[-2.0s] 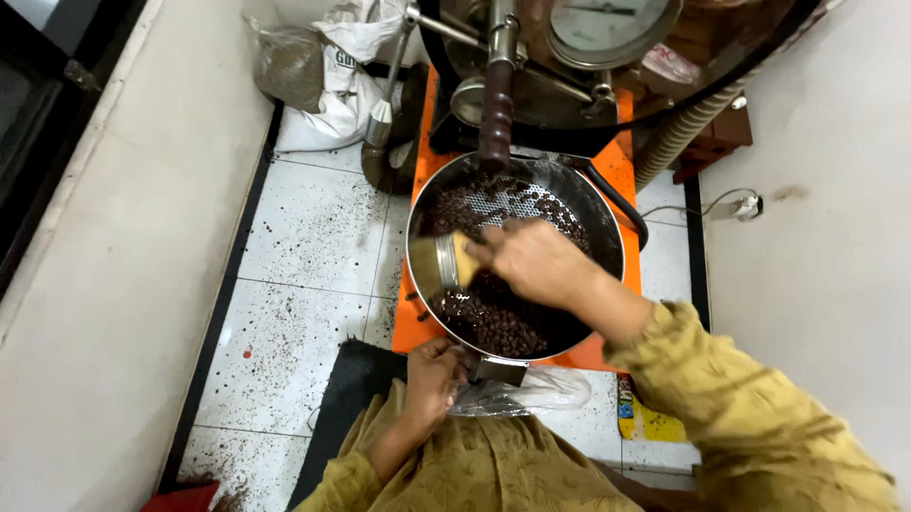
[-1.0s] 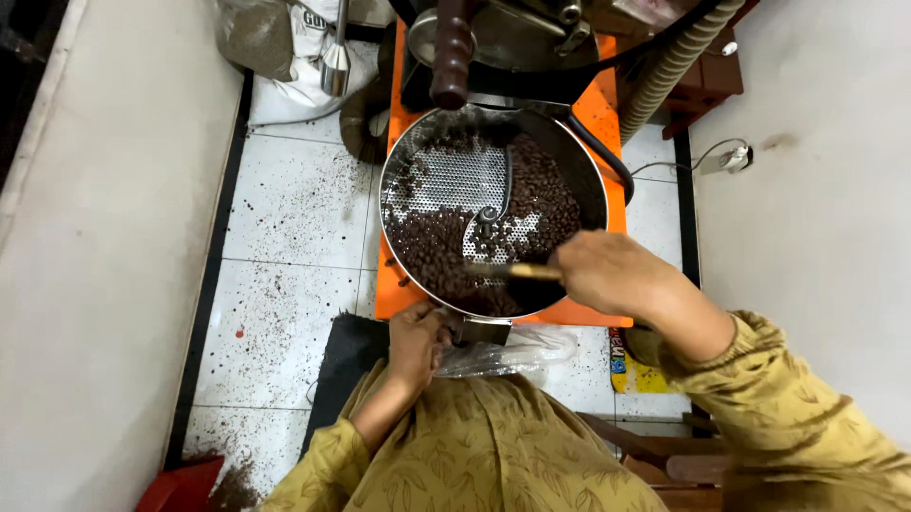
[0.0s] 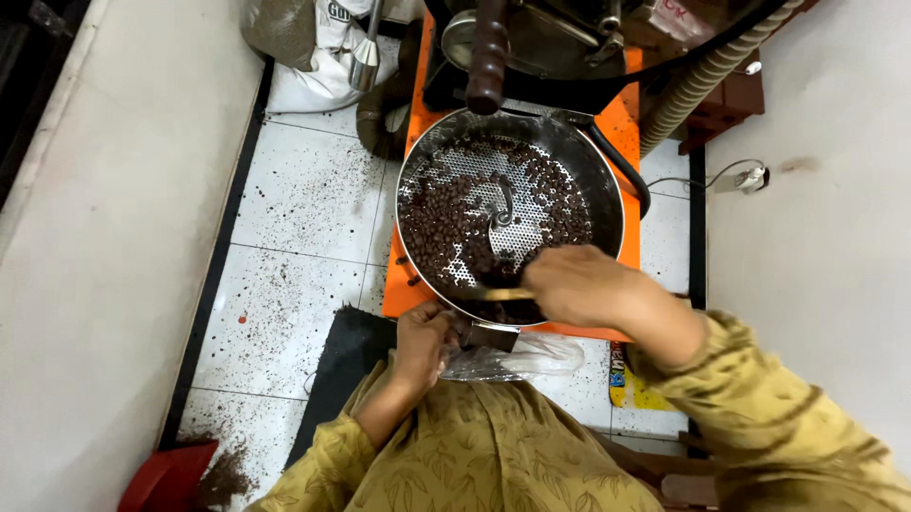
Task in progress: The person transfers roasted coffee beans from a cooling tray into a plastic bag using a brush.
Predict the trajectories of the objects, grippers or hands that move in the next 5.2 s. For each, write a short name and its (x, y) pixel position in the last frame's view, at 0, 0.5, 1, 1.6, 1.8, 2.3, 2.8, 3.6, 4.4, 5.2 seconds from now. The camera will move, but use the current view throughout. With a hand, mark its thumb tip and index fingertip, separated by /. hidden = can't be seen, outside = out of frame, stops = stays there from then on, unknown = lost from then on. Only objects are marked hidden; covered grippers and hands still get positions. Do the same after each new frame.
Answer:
wooden-handled paint brush: (487, 294) (442, 215) (553, 242) (512, 296) (509, 271) (486, 289) (457, 192) (521, 273) (483, 262) (552, 258)
right hand: (551, 292)/(556, 305) (488, 213)/(483, 212) (599, 252)/(606, 259) (562, 286)/(565, 303) (566, 268)/(565, 284) (546, 291)/(545, 298) (504, 194)/(511, 206) (586, 285)/(585, 304) (548, 269)/(517, 264) (599, 265)/(605, 276)

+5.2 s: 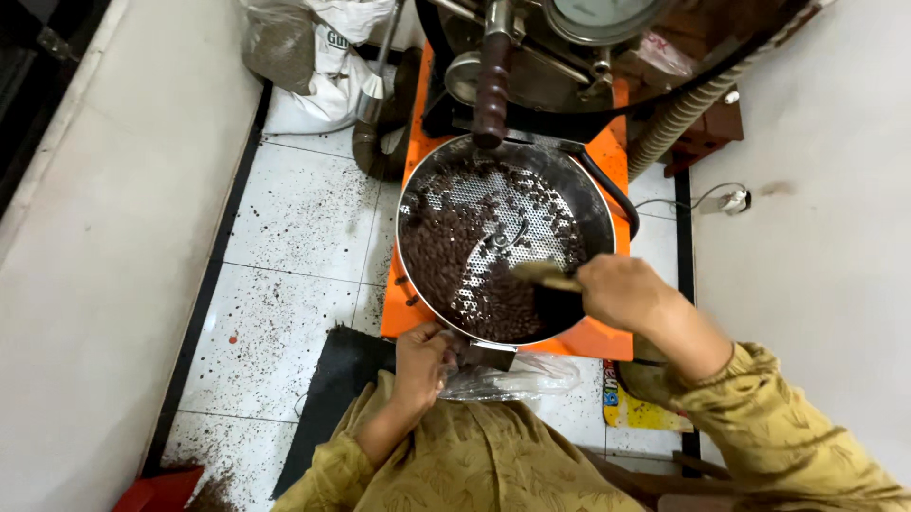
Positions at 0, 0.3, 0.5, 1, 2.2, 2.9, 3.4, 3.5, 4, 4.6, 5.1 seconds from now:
wooden-handled paint brush: (547, 277) (514, 314) (517, 296) (483, 306) (528, 307) (507, 321) (498, 309) (476, 290) (541, 292) (444, 219) (554, 271)
right hand: (591, 285)/(597, 295) (557, 305)/(558, 324) (570, 309)/(566, 321) (538, 311)/(534, 321) (580, 324)/(577, 331) (553, 325)/(552, 325) (548, 304)/(548, 318) (533, 286)/(537, 311) (603, 291)/(604, 308) (494, 217)/(479, 216) (602, 278)/(607, 290)

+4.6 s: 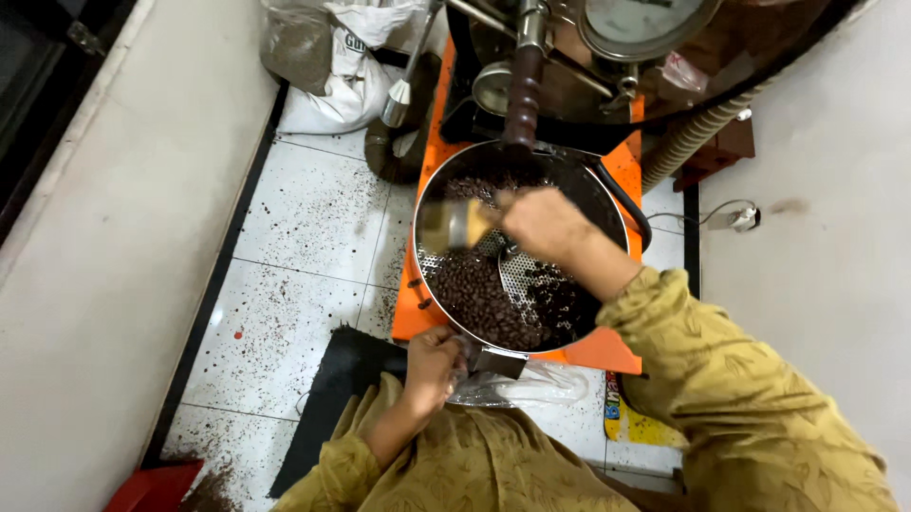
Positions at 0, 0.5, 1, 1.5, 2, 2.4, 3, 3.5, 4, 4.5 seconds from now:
wooden-handled paint brush: (460, 223) (566, 280) (522, 289) (521, 313) (490, 309) (458, 266) (574, 254) (526, 297) (480, 289) (455, 245)
right hand: (510, 223)/(494, 221) (614, 288)/(618, 300) (580, 303)/(580, 318) (571, 311)/(577, 333) (552, 324)/(552, 333) (509, 254)/(487, 254) (613, 278)/(614, 283) (581, 314)/(589, 326) (549, 311)/(548, 318) (504, 234)/(490, 230)

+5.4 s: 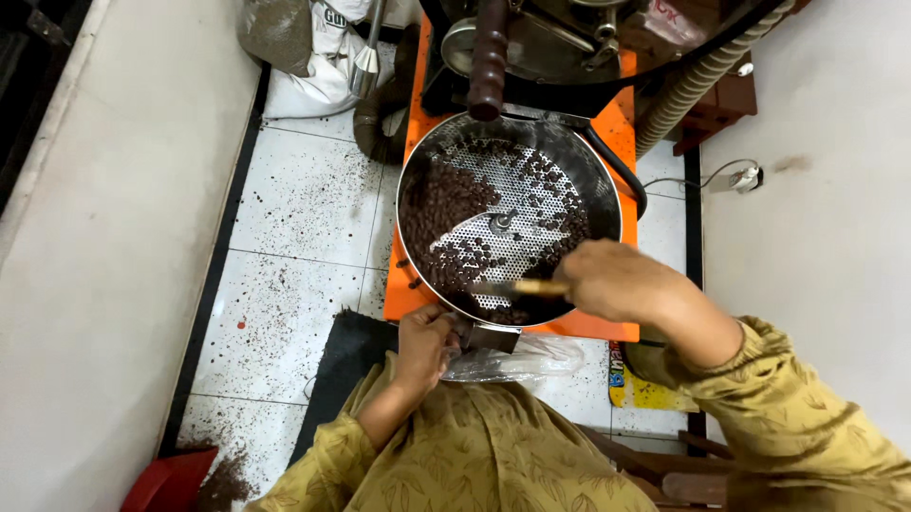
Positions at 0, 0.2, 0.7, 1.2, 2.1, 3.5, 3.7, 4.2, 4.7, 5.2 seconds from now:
wooden-handled paint brush: (515, 287) (521, 287) (500, 272) (493, 267) (539, 287) (484, 279) (455, 226) (562, 236) (528, 298) (500, 265)
right hand: (571, 284)/(575, 304) (564, 281)/(569, 302) (564, 282)/(567, 300) (558, 268)/(550, 269) (589, 303)/(593, 312) (557, 284)/(553, 291) (505, 223)/(493, 219) (608, 246)/(614, 254) (590, 294)/(585, 308) (562, 278)/(571, 287)

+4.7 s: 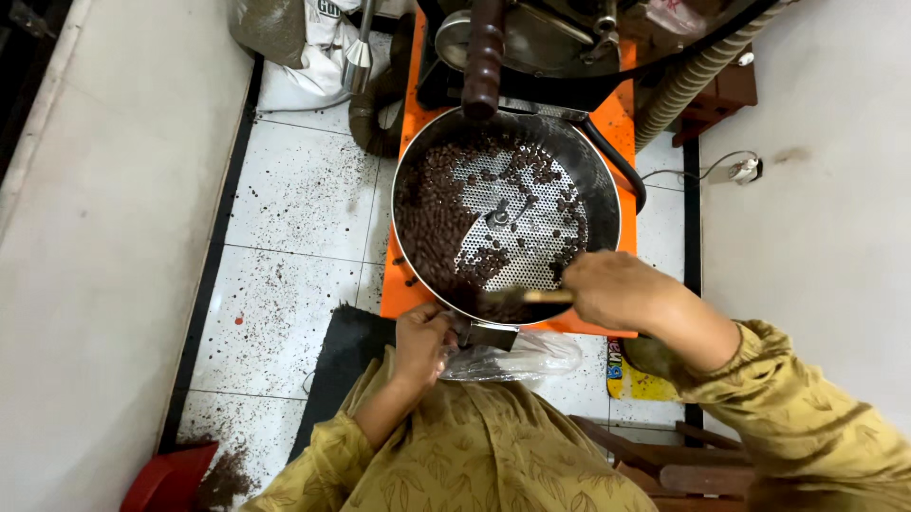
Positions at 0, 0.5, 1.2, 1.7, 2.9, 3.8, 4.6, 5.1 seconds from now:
wooden-handled paint brush: (524, 296) (496, 263) (493, 299) (511, 164) (502, 306) (532, 274) (475, 284) (479, 157)
right hand: (587, 292)/(582, 305) (559, 275)/(568, 285) (543, 301)/(524, 309) (560, 179)/(561, 191) (558, 306)/(559, 320) (590, 273)/(594, 295) (527, 273)/(527, 279) (540, 159)/(530, 158)

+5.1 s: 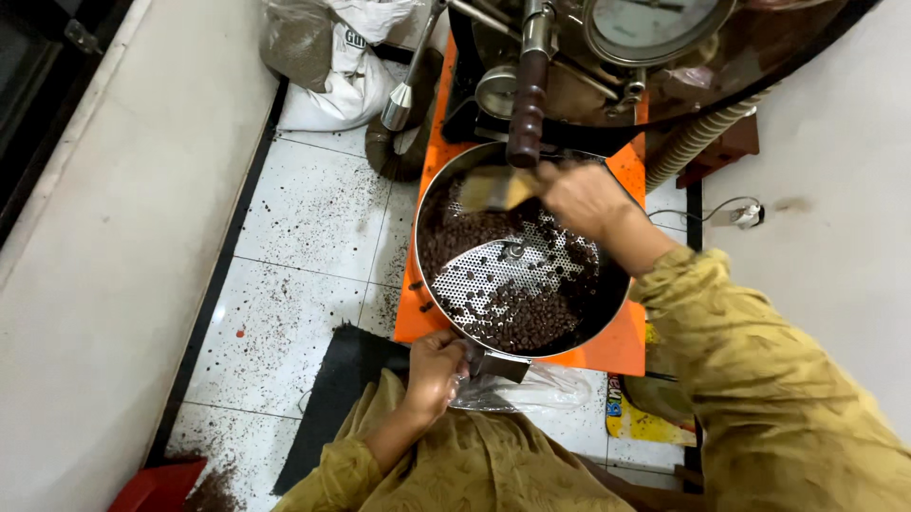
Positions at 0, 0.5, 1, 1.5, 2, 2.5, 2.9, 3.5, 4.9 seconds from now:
wooden-handled paint brush: (500, 189) (547, 308) (499, 312) (546, 320) (483, 275) (576, 235) (529, 289) (518, 316) (557, 310)
right hand: (557, 195)/(548, 193) (597, 325)/(603, 337) (560, 327)/(563, 335) (608, 318)/(614, 339) (551, 290)/(514, 264) (620, 265)/(623, 269) (597, 315)/(603, 324) (582, 329)/(581, 342) (610, 325)/(616, 341)

